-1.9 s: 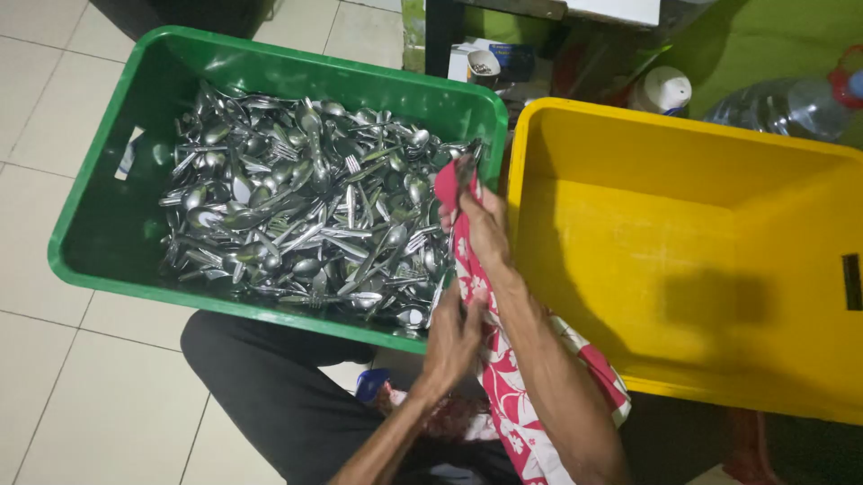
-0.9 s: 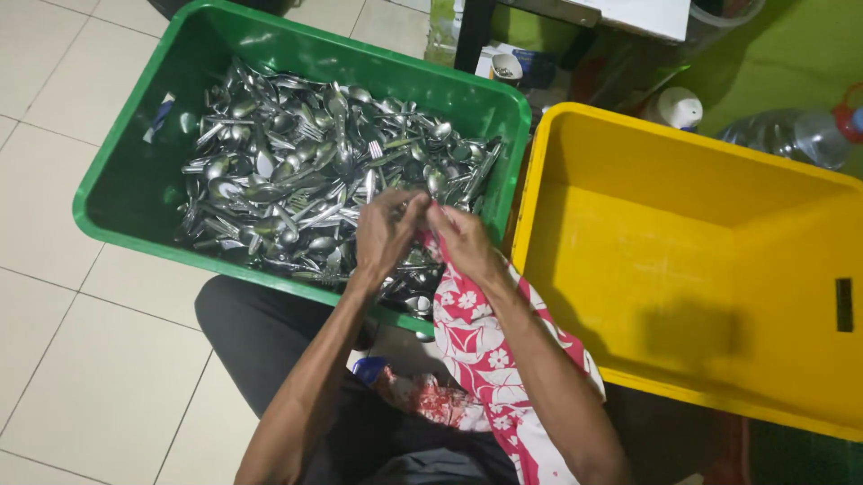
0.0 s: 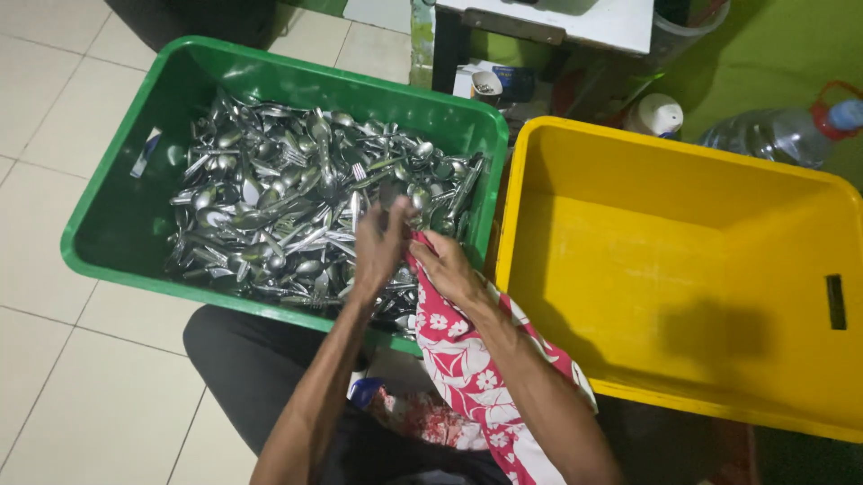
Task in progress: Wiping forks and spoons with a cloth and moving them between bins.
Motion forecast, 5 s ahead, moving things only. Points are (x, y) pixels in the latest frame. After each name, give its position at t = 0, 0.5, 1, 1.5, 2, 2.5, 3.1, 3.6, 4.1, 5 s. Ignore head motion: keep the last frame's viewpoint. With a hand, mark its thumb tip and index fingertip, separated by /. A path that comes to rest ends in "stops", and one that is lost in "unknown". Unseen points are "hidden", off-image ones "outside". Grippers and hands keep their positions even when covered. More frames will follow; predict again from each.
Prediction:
red and white floral cloth: (475, 366) (470, 362) (480, 356) (480, 358) (476, 349) (473, 360) (473, 359) (472, 366) (475, 361) (482, 371)
small steel spoon: (394, 216) (356, 189) (400, 232) (399, 228) (405, 228) (404, 224) (393, 220) (380, 234) (400, 231) (498, 233)
left hand: (408, 203)/(416, 216) (353, 189)/(376, 194) (399, 239)/(414, 245) (392, 239)/(400, 229) (401, 245)/(409, 243) (392, 211)/(410, 203) (377, 194)/(404, 192) (365, 187)/(358, 188) (403, 249)/(411, 245) (441, 252)/(451, 240)
right hand: (408, 247)/(408, 257) (412, 239)/(410, 251) (414, 219)/(414, 216) (410, 217)/(410, 206) (417, 205)/(423, 206) (403, 234)/(409, 238) (417, 227)/(405, 251) (393, 252)/(389, 258) (405, 228)/(407, 223) (409, 260)/(406, 255)

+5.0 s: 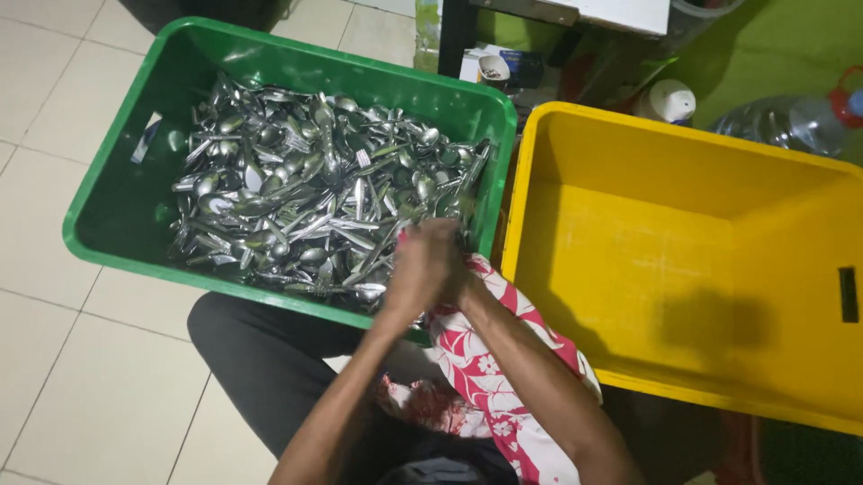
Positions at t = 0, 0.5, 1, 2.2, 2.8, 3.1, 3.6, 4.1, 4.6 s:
red and white floral cloth: (488, 361) (481, 352) (478, 351) (475, 342) (474, 350) (474, 345) (478, 346) (475, 342) (483, 351)
small steel spoon: (507, 222) (569, 224) stops
small steel fork: hidden hidden (361, 195) (408, 225) (402, 235) (404, 229) (411, 223) (399, 202) (432, 243)
left hand: (448, 241)/(458, 229) (359, 178)/(360, 188) (375, 224)/(354, 209) (409, 253)/(415, 261) (403, 251)/(403, 251) (411, 245)/(412, 249) (406, 253)/(411, 237) (406, 244)/(415, 239) (437, 268)/(449, 273)
right hand: (415, 250)/(412, 244) (418, 229)/(422, 215) (418, 223)/(420, 211) (443, 208)/(434, 196) (419, 220)/(425, 214) (422, 207)/(421, 205) (423, 213)/(426, 209) (431, 209)/(428, 200) (438, 199)/(432, 196)

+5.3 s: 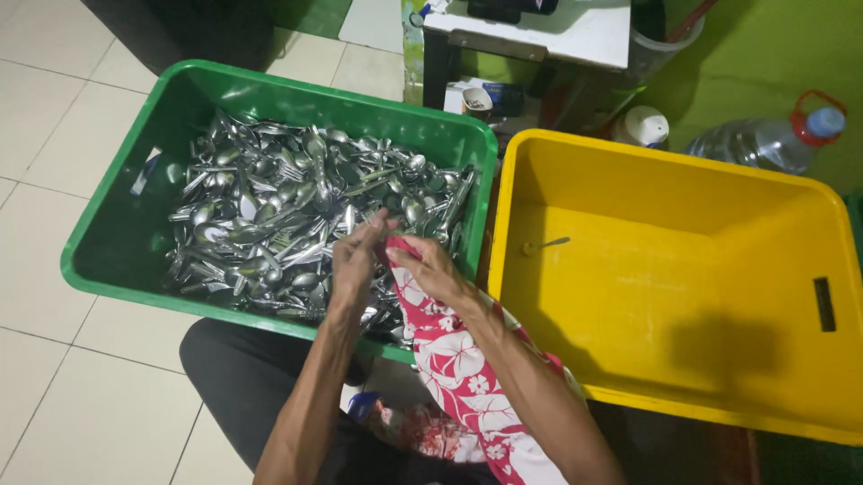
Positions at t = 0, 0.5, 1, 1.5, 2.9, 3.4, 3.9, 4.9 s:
small steel fork: (382, 232) (390, 239) (385, 240) (394, 252) (382, 239) (369, 245) (396, 248) (686, 283)
left hand: (379, 224)/(392, 222) (387, 223)/(404, 223) (372, 235)/(389, 237) (382, 257)/(391, 257) (373, 221)/(390, 227) (348, 221)/(376, 226) (387, 258)/(399, 260) (349, 202)/(340, 198)
right hand: (393, 254)/(388, 258) (390, 255)/(387, 265) (409, 229)/(404, 232) (417, 237)/(417, 240) (391, 258)/(400, 269) (391, 263)/(398, 277) (410, 230)/(411, 234) (389, 285)/(394, 269)

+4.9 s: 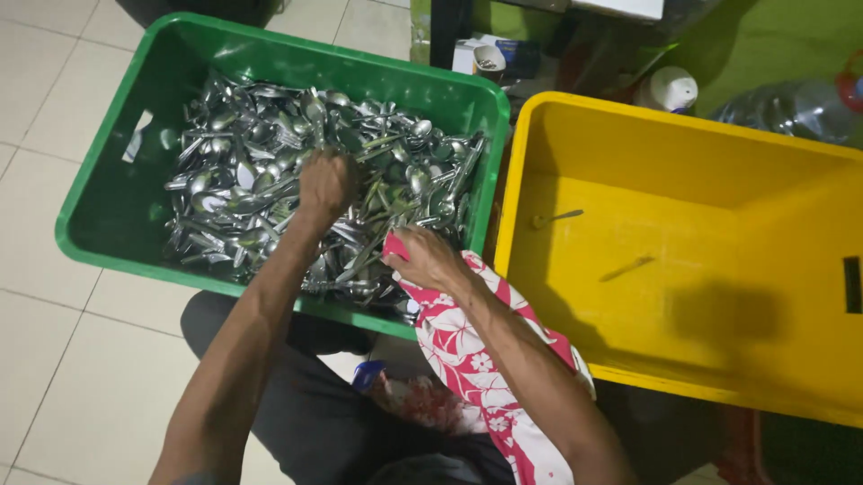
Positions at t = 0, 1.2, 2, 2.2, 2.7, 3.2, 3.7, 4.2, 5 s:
red and white floral cloth: (475, 357) (474, 340) (474, 343) (477, 341) (477, 337) (473, 336) (473, 342) (477, 350) (463, 341)
few steel spoons: hidden (384, 208) (391, 231) (397, 226) (403, 215) (399, 227) (396, 231) (393, 232) (408, 185)
left hand: (353, 173)/(345, 169) (359, 246)/(366, 239) (378, 248)/(391, 254) (380, 249)/(393, 256) (372, 249)/(390, 249) (379, 250)/(391, 258) (383, 251)/(391, 261) (380, 246)/(389, 256) (390, 238)/(401, 250)
right hand: (394, 260)/(399, 245) (439, 197)/(444, 180) (403, 207)/(405, 203) (422, 198)/(417, 191) (464, 183)/(459, 178) (437, 188)/(431, 185) (414, 196)/(407, 192) (402, 213)/(399, 207) (413, 209)/(413, 206)

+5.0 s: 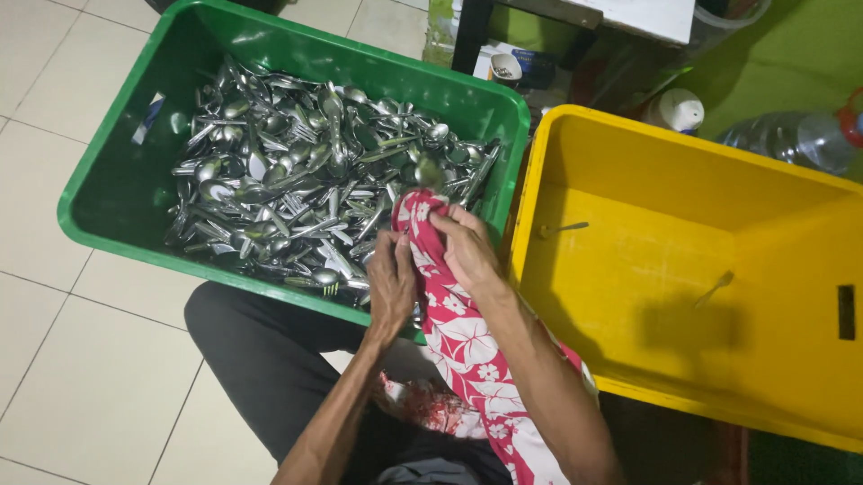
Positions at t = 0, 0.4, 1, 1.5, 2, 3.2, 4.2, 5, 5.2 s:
red and white floral cloth: (472, 344) (473, 345) (479, 346) (477, 348) (475, 340) (496, 355) (487, 351) (480, 346) (472, 344)
few steel spoons: (423, 186) (429, 183) (446, 207) (469, 196) (399, 236) (463, 219) (425, 245) (430, 229) (435, 218)
left hand: (403, 238)/(412, 250) (389, 205)/(409, 215) (430, 241)/(434, 222) (435, 254)/(430, 273) (387, 227)/(407, 235) (438, 231)/(462, 263) (410, 255)/(429, 285) (417, 267)/(428, 286) (423, 263)/(437, 285)
right hand: (428, 210)/(428, 207) (428, 212)/(426, 201) (446, 188)/(441, 184) (486, 164)/(481, 168) (434, 232)/(426, 232) (466, 200)/(463, 193) (420, 219)/(420, 190) (472, 195)/(478, 187) (448, 210)/(451, 198)

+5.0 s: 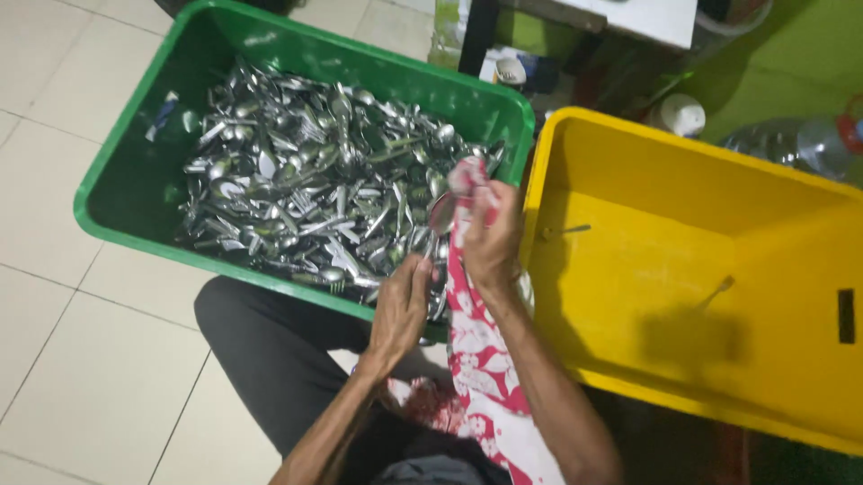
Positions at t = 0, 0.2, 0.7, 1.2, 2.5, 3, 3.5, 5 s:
red and white floral cloth: (485, 344) (477, 342) (475, 363) (486, 351) (493, 359) (636, 458) (556, 321) (560, 336)
few steel spoons: (437, 226) (442, 216) (408, 234) (312, 134) hidden hidden hidden hidden
left hand: (424, 264)/(435, 283) (430, 260)/(443, 283) (398, 206)/(427, 199) (300, 132)/(338, 145) (398, 232)/(391, 239) (401, 226)/(390, 222) (390, 237)/(399, 244) (393, 247)/(400, 258)
right hand: (479, 194)/(485, 186) (456, 208)/(458, 197) (421, 248)/(428, 258) (387, 305)/(394, 298) (419, 317)/(416, 300) outside (601, 180)/(606, 172) (429, 207)/(417, 193)

